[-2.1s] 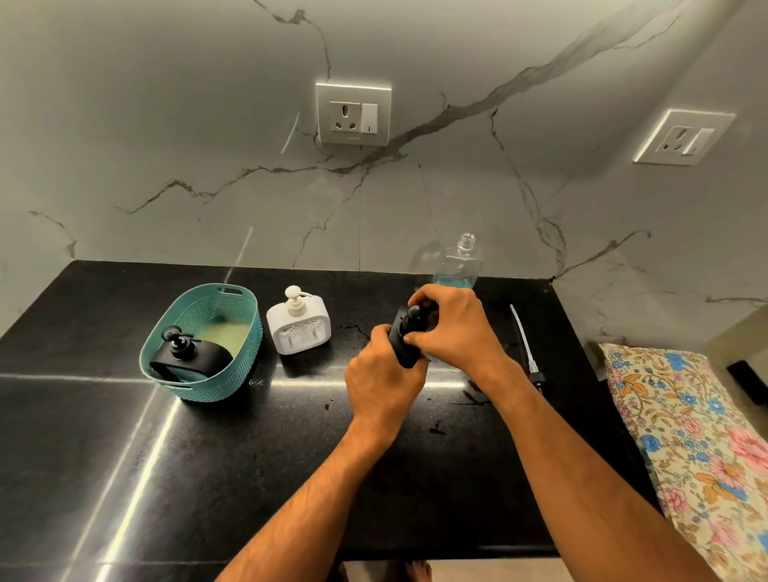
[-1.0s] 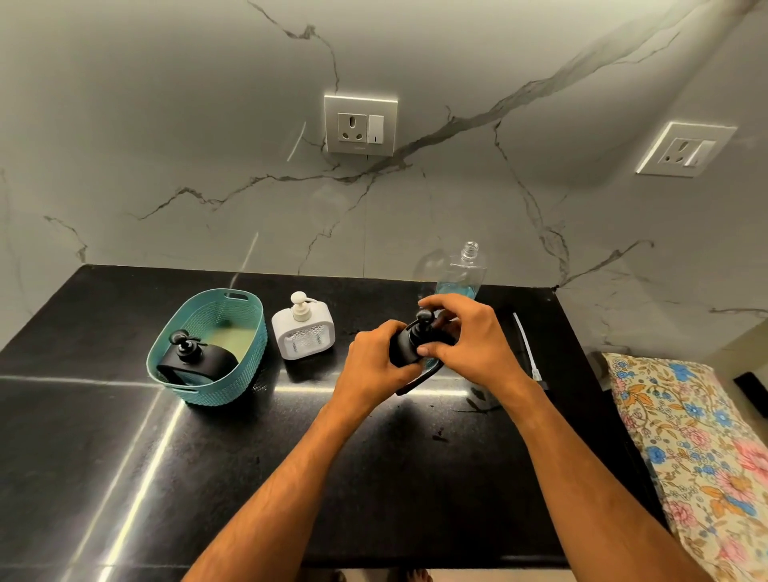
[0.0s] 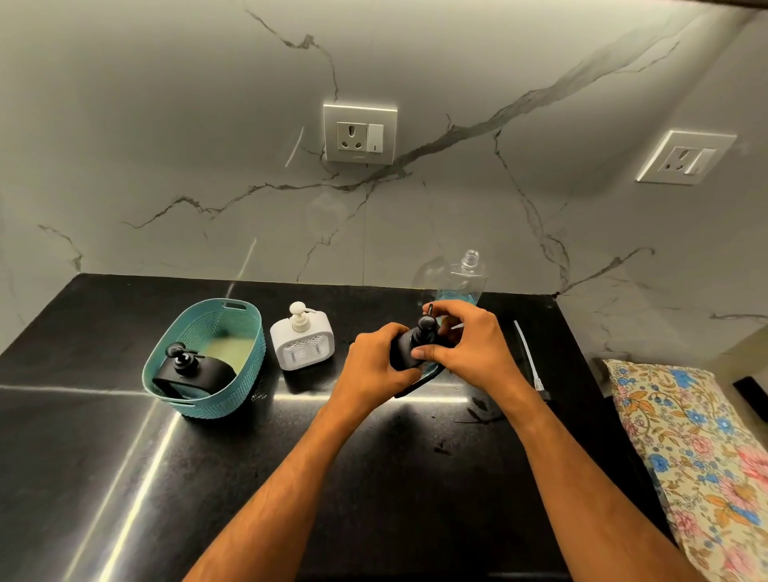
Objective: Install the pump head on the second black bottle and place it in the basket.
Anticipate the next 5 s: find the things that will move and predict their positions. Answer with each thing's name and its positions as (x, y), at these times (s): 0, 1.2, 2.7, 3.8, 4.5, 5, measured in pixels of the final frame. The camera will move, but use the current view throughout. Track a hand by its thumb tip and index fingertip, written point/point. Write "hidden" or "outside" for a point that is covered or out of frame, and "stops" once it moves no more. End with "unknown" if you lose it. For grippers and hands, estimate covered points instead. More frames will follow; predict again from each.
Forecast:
black pump bottle: (418, 355) (403, 343) (211, 290) (205, 337) (206, 343) (207, 343)
left hand: (420, 365)/(411, 333) (414, 355)/(399, 329) (199, 298)/(198, 255) (179, 344)/(199, 327) (176, 346)/(200, 335) (183, 332)/(200, 323)
right hand: (415, 352)/(426, 313) (399, 340)/(415, 316) (230, 294)/(240, 265) (214, 351)/(227, 337) (214, 357)/(213, 340) (213, 356)/(220, 340)

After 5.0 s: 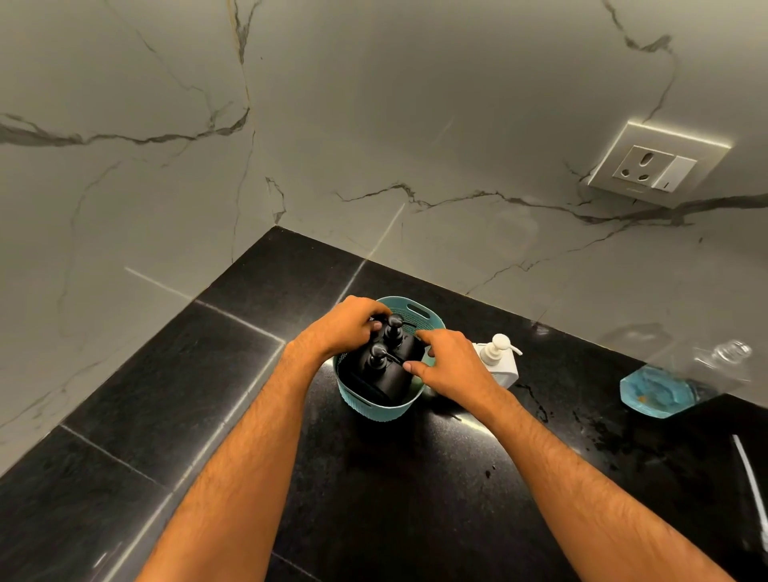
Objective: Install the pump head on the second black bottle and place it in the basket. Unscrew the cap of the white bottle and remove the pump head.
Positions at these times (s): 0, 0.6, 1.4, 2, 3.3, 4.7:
white bottle: (498, 368) (498, 368) (496, 376) (520, 385) (642, 434) (631, 432)
white pump head: (498, 347) (496, 347) (494, 347) (522, 357) (697, 422) (696, 416)
left hand: (375, 324)/(390, 319) (433, 283)/(441, 262) (486, 380)/(484, 346) (512, 391)/(513, 351) (648, 445)/(635, 398) (638, 440)/(624, 393)
right hand: (403, 361)/(409, 345) (454, 333)/(467, 306) (510, 387)/(523, 336) (529, 395)/(534, 359) (634, 416)/(669, 389) (635, 422)/(654, 360)

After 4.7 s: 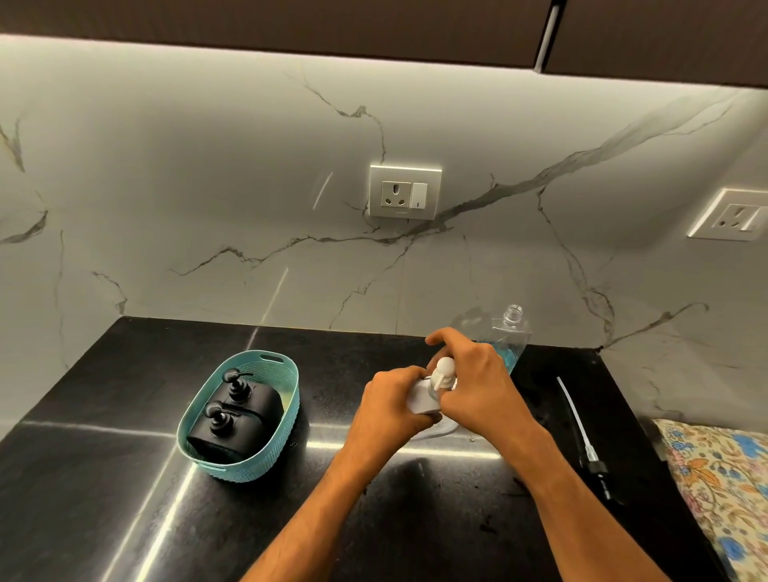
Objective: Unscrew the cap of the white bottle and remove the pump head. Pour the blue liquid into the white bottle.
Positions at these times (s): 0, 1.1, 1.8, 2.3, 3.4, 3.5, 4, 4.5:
white bottle: (428, 404) (407, 391) (399, 409) (402, 407) (419, 357) (420, 355) (416, 353) (412, 351)
white pump head: (443, 374) (478, 380) (458, 449) (458, 456) (449, 466) stops
clear bottle of blue liquid: (506, 341) (506, 341) (506, 341) (506, 341) (500, 349) (499, 351) (499, 355) (485, 336)
left hand: (445, 409)/(431, 374) (410, 401)/(393, 378) (408, 424)/(387, 409) (413, 422)/(390, 407) (430, 368)/(407, 350) (433, 366)/(409, 349) (426, 362)/(403, 349) (425, 364)/(401, 351)
right hand: (431, 395)/(429, 340) (475, 387)/(480, 379) (457, 467)/(458, 453) (451, 444)/(466, 433) (497, 360)/(516, 328) (491, 360)/(514, 331) (483, 362)/(508, 347) (476, 348)/(498, 316)

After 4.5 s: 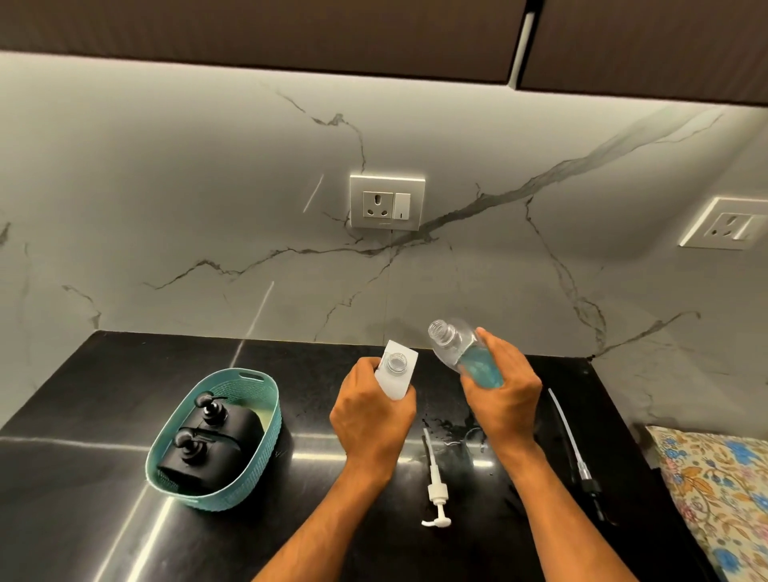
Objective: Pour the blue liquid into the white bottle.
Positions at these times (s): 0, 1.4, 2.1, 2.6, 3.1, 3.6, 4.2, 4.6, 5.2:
right hand: (463, 366)/(485, 333) (466, 370)/(453, 328) (463, 369)/(452, 327) (464, 368)/(452, 327) (466, 368)/(452, 328) (467, 369)/(451, 327) (473, 368)/(452, 329) (471, 373)/(455, 330) (461, 368)/(484, 325)

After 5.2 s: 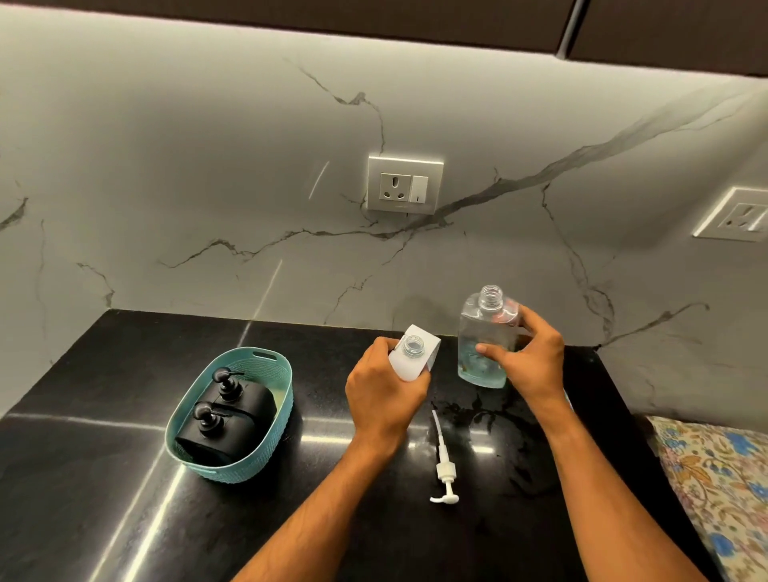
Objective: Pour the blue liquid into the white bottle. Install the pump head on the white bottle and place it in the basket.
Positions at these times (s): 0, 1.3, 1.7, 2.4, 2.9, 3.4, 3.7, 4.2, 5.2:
white bottle: (413, 355) (425, 360) (416, 359) (393, 388) (375, 405) (353, 404) (349, 403) (346, 410) (347, 400)
white pump head: (445, 467) (445, 467) (445, 467) (443, 455) (440, 438) (426, 362) (397, 373) (360, 379) (353, 372)
clear bottle of blue liquid: (487, 341) (494, 334) (493, 335) (477, 357) stops
left hand: (429, 366)/(401, 351) (436, 374)/(415, 347) (429, 373)/(407, 349) (408, 400)/(381, 379) (389, 416)/(364, 399) (369, 413)/(341, 398) (367, 411)/(338, 397) (371, 406)/(342, 395) (376, 399)/(341, 385)
right hand: (473, 350)/(497, 309) (482, 353)/(496, 318) (488, 349)/(518, 325) (424, 455)/(447, 438) (435, 457)/(452, 437) (414, 375)/(431, 357) (386, 387)/(397, 362) (351, 396)/(349, 353) (350, 398)/(357, 360)

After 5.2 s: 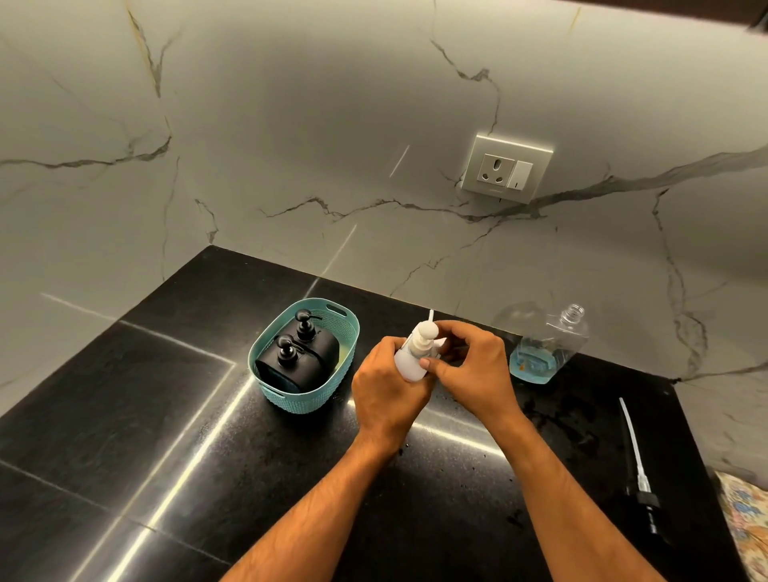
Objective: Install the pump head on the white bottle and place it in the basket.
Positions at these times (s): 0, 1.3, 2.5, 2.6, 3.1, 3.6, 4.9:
white bottle: (413, 361) (418, 363) (416, 364) (415, 364) (410, 360) (406, 340) (326, 304)
white pump head: (424, 337) (431, 339) (429, 340) (429, 339) (425, 334) (406, 308) (324, 272)
left hand: (441, 367)/(410, 347) (442, 365)/(414, 347) (440, 360)/(415, 349) (438, 359)/(414, 347) (434, 358)/(410, 345) (413, 344)/(397, 314) (302, 298)/(321, 273)
right hand: (418, 359)/(430, 327) (418, 357)/(432, 320) (411, 351)/(432, 333) (410, 348)/(432, 334) (405, 342)/(430, 336) (418, 349)/(418, 298) (325, 312)/(347, 295)

